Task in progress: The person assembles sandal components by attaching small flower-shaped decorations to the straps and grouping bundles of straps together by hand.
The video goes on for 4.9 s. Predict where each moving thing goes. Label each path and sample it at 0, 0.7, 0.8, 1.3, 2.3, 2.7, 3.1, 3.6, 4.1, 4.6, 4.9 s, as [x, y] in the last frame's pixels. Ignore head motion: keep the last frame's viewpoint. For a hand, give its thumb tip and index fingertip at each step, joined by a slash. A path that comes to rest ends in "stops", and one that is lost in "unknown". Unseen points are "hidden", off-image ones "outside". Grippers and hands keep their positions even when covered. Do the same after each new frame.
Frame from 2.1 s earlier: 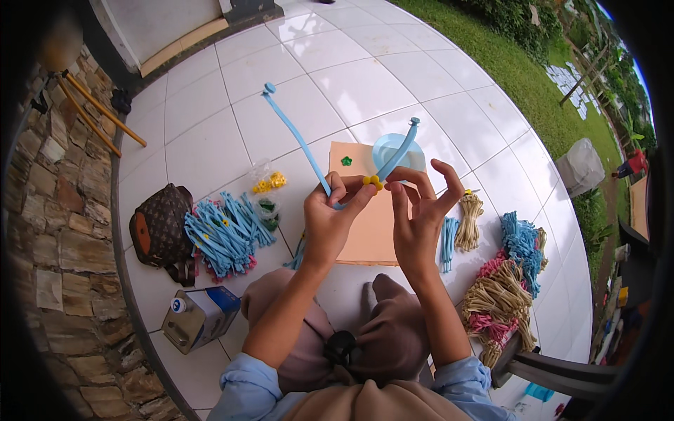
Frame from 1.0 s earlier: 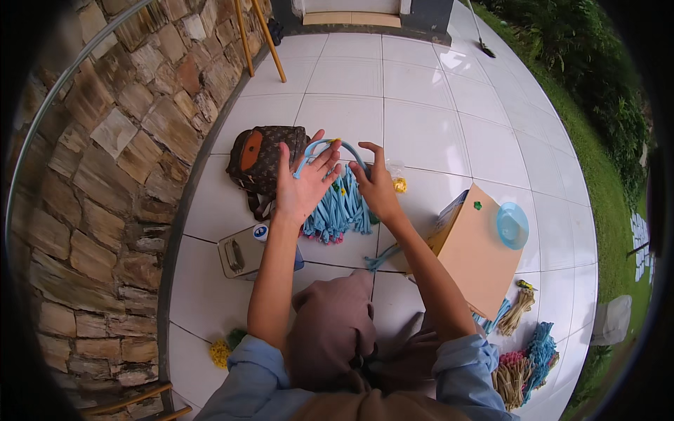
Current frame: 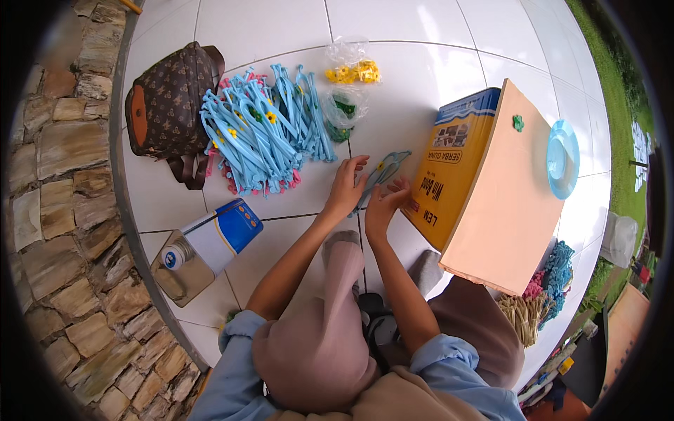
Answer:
blue sandal strap: [381, 174] [398, 95] [466, 79] [541, 282] [489, 231] [519, 264] [486, 206] [447, 124] [474, 143] [531, 268] [514, 275]
green flower decoration: [518, 123] [518, 123] [518, 123] [518, 123] [518, 123] [518, 123] [518, 123] [504, 119] [522, 139] [567, 319] [548, 322]
left hand: [364, 171]/[367, 156] [358, 127]/[349, 103] [371, 115]/[315, 47] [490, 253]/[530, 235] [527, 225]/[522, 234] [520, 258]/[491, 274] [503, 200]/[481, 228] [461, 115]/[457, 146] [519, 140]/[488, 155] [569, 293]/[556, 272] [563, 289]/[539, 281]
right hand: [379, 186]/[402, 175] [420, 156]/[464, 119] [492, 159]/[546, 95] unknown

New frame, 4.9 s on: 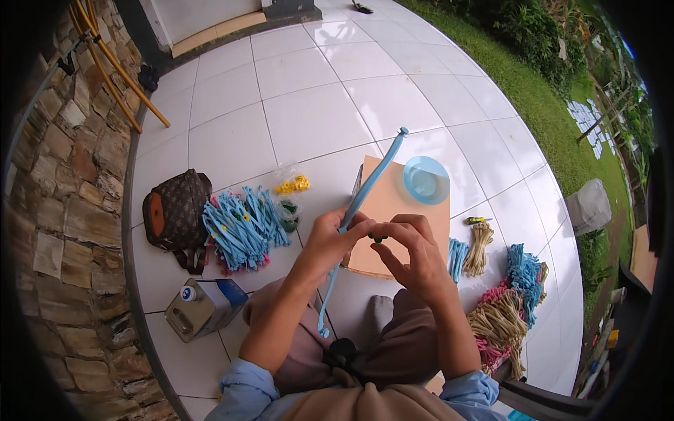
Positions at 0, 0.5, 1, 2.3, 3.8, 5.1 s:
blue sandal strap: [344, 225] [356, 214] [368, 212] [380, 210] [270, 223] [248, 220]
green flower decoration: [378, 237] [392, 220] [382, 208] [373, 214] [289, 222] hidden
left hand: [376, 219]/[370, 227] [366, 209]/[373, 220] [371, 213]/[372, 221] [374, 219]/[377, 223] [256, 228]/[226, 198] [247, 234]/[229, 223]
right hand: [379, 246]/[385, 221] [396, 226]/[429, 193] [390, 213]/[413, 191] [381, 202]/[427, 169] [296, 213]/[294, 186] [251, 235]/[257, 210]

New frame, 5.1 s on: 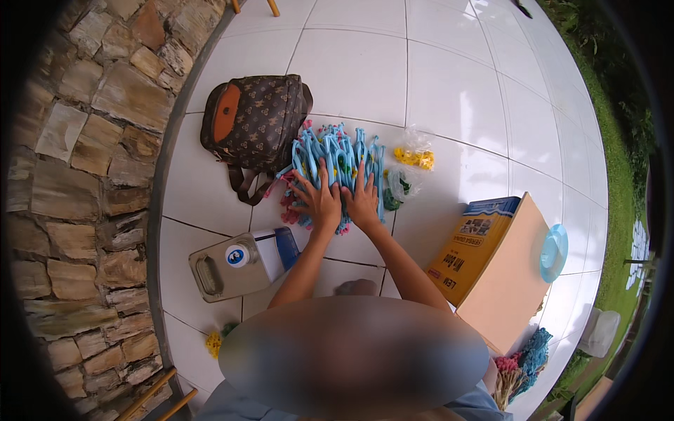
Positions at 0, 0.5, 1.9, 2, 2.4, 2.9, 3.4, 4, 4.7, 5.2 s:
plain blue sandal strap pair: hidden hidden [507, 320] [507, 322] [512, 329] [533, 359] [552, 376] [530, 360] [523, 347] [593, 350]
small bunch of blue straps: hidden hidden [512, 316] [512, 316] [512, 316] [505, 345] [509, 365] [488, 361] [495, 335] [500, 343]
left hand: [336, 184]/[320, 161] [582, 268]/[585, 264] [499, 328]/[499, 313] [502, 330]/[501, 315] [502, 336]/[505, 325] [510, 338]/[521, 324] [516, 366]/[528, 353] [499, 359]/[513, 347] [504, 332]/[522, 319] [584, 369]/[596, 353]
right hand: [340, 188]/[361, 162] [551, 313]/[560, 284] [498, 335]/[502, 334] [500, 335]/[503, 333] [505, 339]/[510, 337] [545, 360]/[547, 360] [564, 386]/[569, 382] [531, 356]/[528, 352] [521, 345]/[515, 342] [573, 364]/[589, 354]

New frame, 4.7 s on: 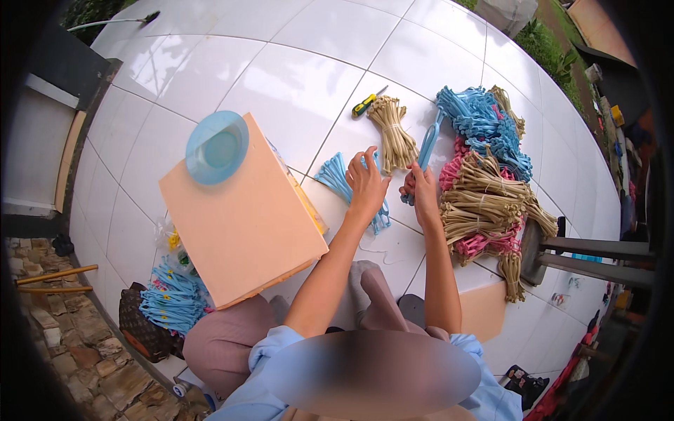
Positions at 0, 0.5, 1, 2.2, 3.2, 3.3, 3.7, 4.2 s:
plain blue sandal strap pair: [425, 153] [367, 56] [158, 213] [130, 272] [154, 256] [153, 272] [196, 300] [174, 291]
left hand: [387, 180]/[376, 150] [379, 110]/[344, 58] [152, 259]/[151, 230] [129, 338]/[140, 331] [177, 304]/[154, 278] [176, 301]/[107, 291] [179, 286]/[119, 269] [177, 299]/[170, 289]
right hand: [415, 160]/[408, 167] [357, 146]/[354, 83] [182, 275]/[182, 253] [194, 343]/[189, 255] [211, 349]/[177, 274] [227, 347]/[192, 270] [235, 341]/[203, 281] [189, 343]/[146, 280]

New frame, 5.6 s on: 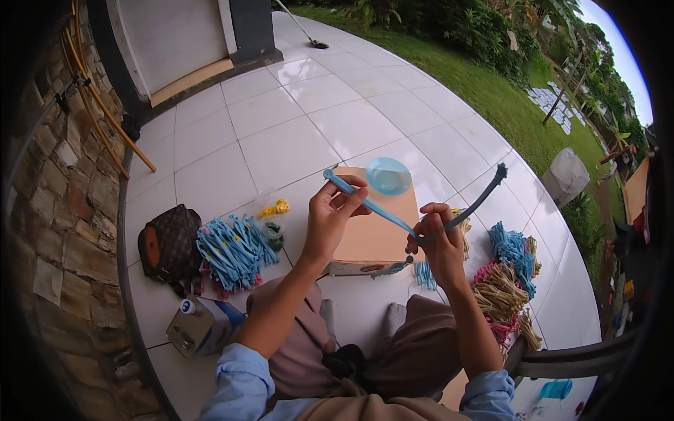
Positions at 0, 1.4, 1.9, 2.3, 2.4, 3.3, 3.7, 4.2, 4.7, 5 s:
plain blue sandal strap pair: [415, 236] [416, 215] stops
left hand: [364, 186]/[361, 183] [377, 218]/[387, 216] [383, 220]/[396, 215] [384, 221]/[407, 216] [385, 221]/[407, 216] [386, 225]/[401, 219] stops
right hand: [436, 212]/[420, 210] [417, 209]/[417, 205] [418, 208]/[416, 201] [416, 208]/[414, 197] [416, 208]/[415, 197] [413, 196]/[388, 186] [412, 199]/[388, 187] [422, 214]/[410, 209] [418, 217]/[406, 217] [418, 219]/[407, 218]

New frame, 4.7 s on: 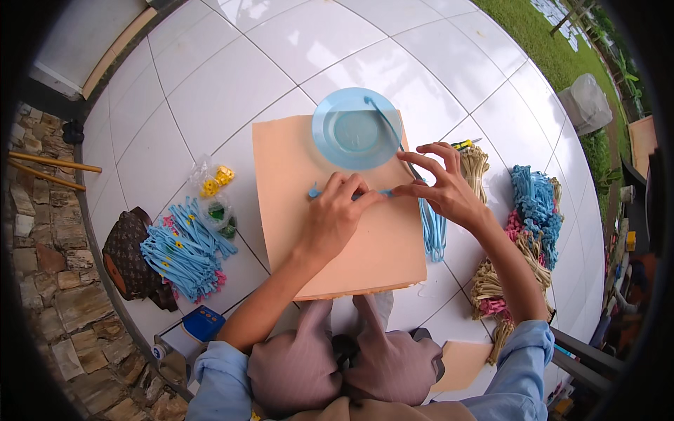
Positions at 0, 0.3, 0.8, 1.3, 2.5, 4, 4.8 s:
plain blue sandal strap pair: [415, 189] [415, 189] [413, 188] [411, 189] [416, 187] [187, 273] [387, 249]
left hand: [365, 205]/[381, 196] [365, 205]/[381, 196] [362, 206]/[380, 197] [366, 205]/[382, 197] [360, 206]/[380, 197] [179, 247]/[126, 239] [413, 252]/[358, 218]
right hand: [417, 187]/[398, 191] [418, 189]/[400, 192] [421, 177]/[391, 166] [397, 150]/[367, 145] [442, 179]/[448, 159] [402, 383]/[505, 99] [491, 272]/[360, 167]

